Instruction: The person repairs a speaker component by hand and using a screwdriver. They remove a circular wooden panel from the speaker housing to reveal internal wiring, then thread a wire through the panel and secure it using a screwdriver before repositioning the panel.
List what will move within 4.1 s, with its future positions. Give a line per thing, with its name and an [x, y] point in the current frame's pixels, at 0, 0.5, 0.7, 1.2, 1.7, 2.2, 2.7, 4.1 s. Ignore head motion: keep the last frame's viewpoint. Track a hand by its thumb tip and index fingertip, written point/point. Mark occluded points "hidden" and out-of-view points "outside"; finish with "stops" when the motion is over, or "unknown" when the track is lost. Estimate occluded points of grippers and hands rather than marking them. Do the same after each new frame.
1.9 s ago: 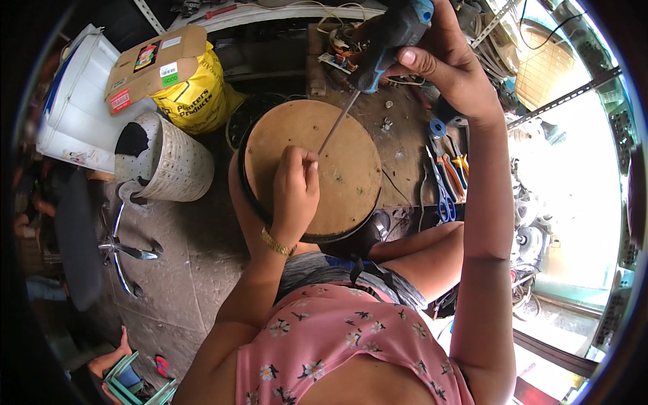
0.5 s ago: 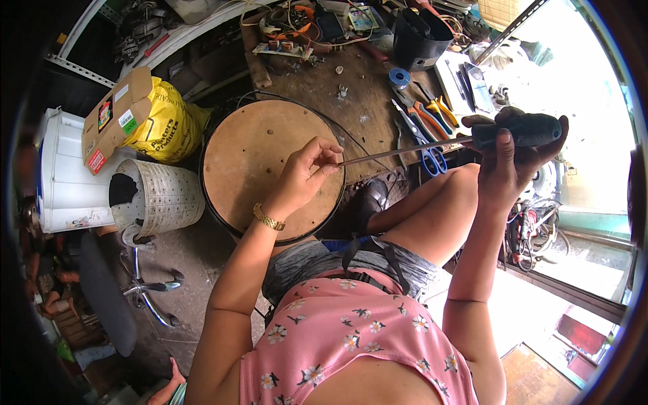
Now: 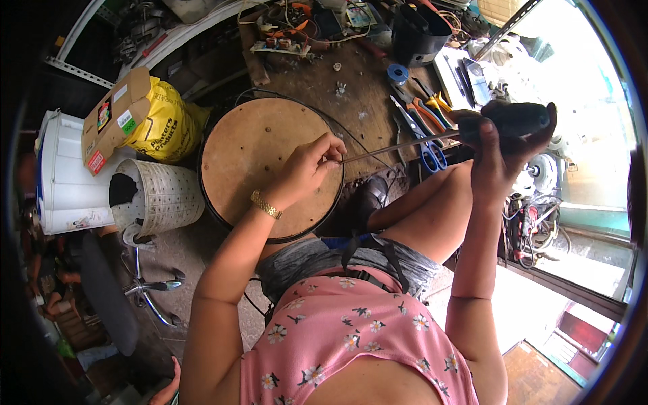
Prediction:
black and blue screwdriver: [467, 131] [437, 134] [429, 133] [420, 133] [420, 138] [405, 157] [433, 158] [435, 167]
left hand: [336, 164]/[339, 153] [336, 161]/[340, 152] [337, 161]/[342, 149] [336, 159]/[341, 147] [329, 135]/[334, 130] [338, 94]/[333, 87] [340, 81]/[337, 79] [335, 164]/[337, 159]
right hand: [481, 119]/[544, 107] [443, 127]/[512, 105] [437, 127]/[511, 102] [427, 127]/[504, 96] [460, 134]/[482, 93] [450, 150]/[434, 122] [474, 170]/[465, 143] [479, 182]/[470, 159]

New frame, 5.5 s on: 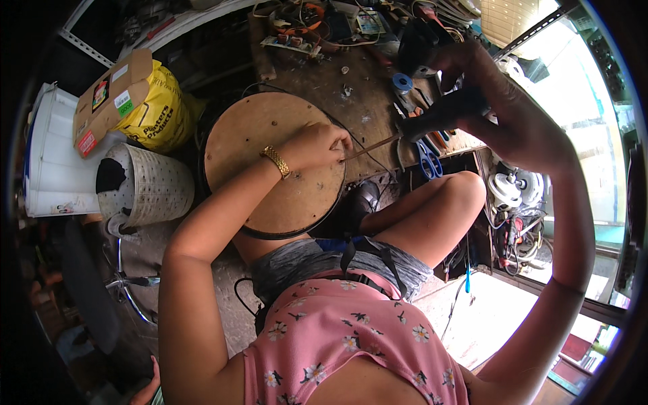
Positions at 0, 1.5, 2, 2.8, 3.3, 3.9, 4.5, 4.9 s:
black and blue screwdriver: [415, 128] [431, 152] [432, 155] [424, 148] [418, 145] [419, 149] [483, 169] [465, 230]
left hand: [343, 154]/[347, 151] [413, 136]/[450, 150] [418, 138]/[441, 157] [409, 135]/[435, 162] [360, 197]/[365, 194] [357, 199]/[364, 196] [341, 186]/[346, 179] [338, 185]/[342, 175]
right hand: [457, 108]/[433, 63] [478, 152]/[466, 131] [476, 154]/[468, 130] [473, 147]/[461, 127] [474, 138]/[469, 105] [467, 146]/[463, 107] [519, 200]/[537, 188] [493, 255]/[510, 243]

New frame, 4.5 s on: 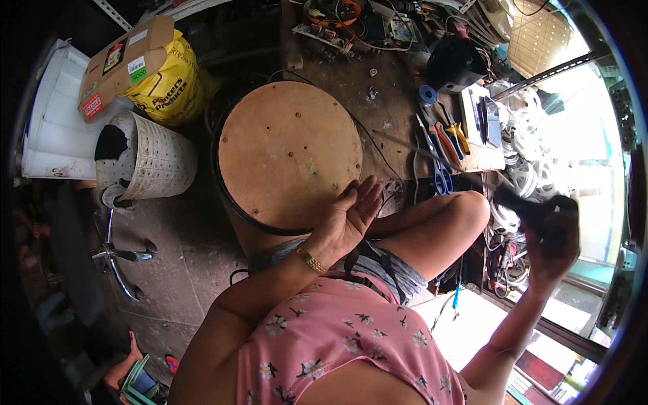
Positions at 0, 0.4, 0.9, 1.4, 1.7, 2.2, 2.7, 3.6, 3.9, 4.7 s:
black and blue screwdriver: [498, 193] [471, 248] [473, 252] [451, 257] [441, 252] [428, 248] [411, 248] [413, 236] [412, 246] [449, 229]
small metal screw: hidden [356, 190] [355, 202] [334, 215] [331, 215] [320, 219] stops
left hand: [353, 189]/[359, 182] [350, 186]/[356, 178] [350, 199]/[359, 190] [331, 216]/[337, 207] [330, 215]/[336, 205] [331, 258]/[344, 251] [366, 95]/[370, 88] [387, 66]/[380, 62] [358, 34]/[363, 41] [449, 240]/[454, 228]
right hand: [527, 228]/[545, 219] [495, 276]/[510, 266] [504, 271]/[516, 261] [480, 276]/[501, 270] [477, 271]/[495, 264] [480, 286]/[495, 251] [459, 271]/[460, 251] [470, 252]/[472, 226] [465, 267]/[472, 242] [477, 254]/[480, 225]

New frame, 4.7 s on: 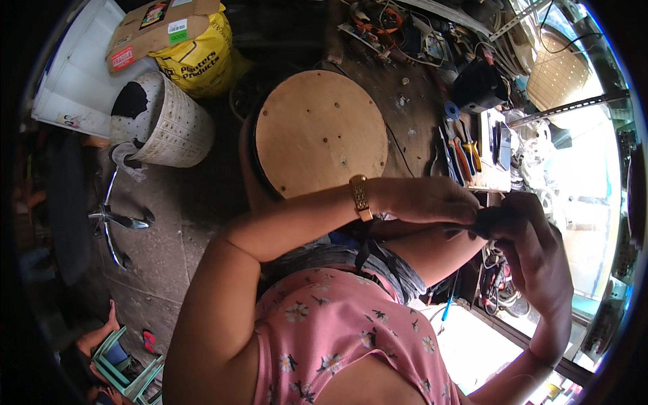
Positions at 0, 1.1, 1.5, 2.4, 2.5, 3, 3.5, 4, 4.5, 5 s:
black and blue screwdriver: [471, 225] [446, 234] [437, 233] [431, 228] [444, 231] [447, 226] [432, 229] [462, 223] [478, 200] [474, 196]
small metal screw: hidden hidden [246, 81] [257, 96] [261, 94] [288, 104] [273, 99] [316, 115] [356, 133] [354, 135]
left hand: [470, 235]/[471, 228] [313, 84]/[315, 70] [242, 81]/[250, 71] [264, 95]/[268, 86] [263, 96]/[266, 88] [282, 97]/[283, 97] [270, 101]/[273, 97] [307, 117]/[313, 113] [346, 131]/[354, 129] [345, 135]/[352, 130]
right hand: [493, 249]/[501, 220] [483, 270]/[491, 254] [466, 258]/[479, 231] [466, 251]/[469, 221] [464, 258]/[466, 223] [477, 255]/[469, 229] [473, 261]/[479, 239] [493, 250]/[535, 234] [499, 226]/[529, 226] [498, 219]/[525, 219]

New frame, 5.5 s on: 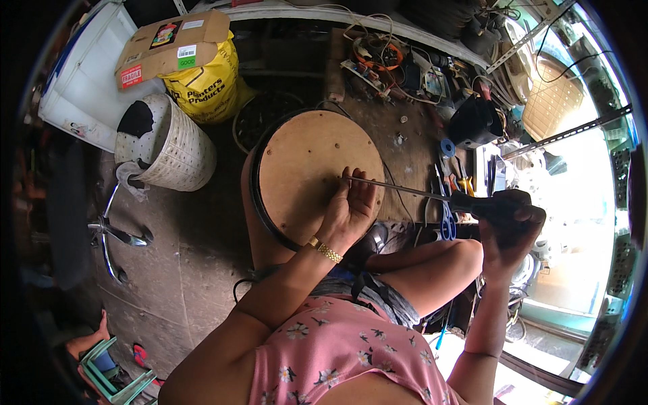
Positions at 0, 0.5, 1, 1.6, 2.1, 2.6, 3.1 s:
black and blue screwdriver: [456, 200] [448, 186] [449, 187] [438, 179] [456, 199] [450, 193] [432, 155]
left hand: [342, 177]/[347, 167] [343, 176]/[347, 168] [342, 176]/[347, 168] [345, 180]/[348, 169] [344, 177]/[348, 168] [344, 181]/[355, 170] [336, 190]/[346, 153]
right hand: [482, 220]/[516, 209] [478, 204]/[513, 188] [478, 205]/[514, 191] [481, 199]/[499, 165] [491, 223]/[510, 197] [488, 215]/[504, 189] [478, 150]/[473, 119]

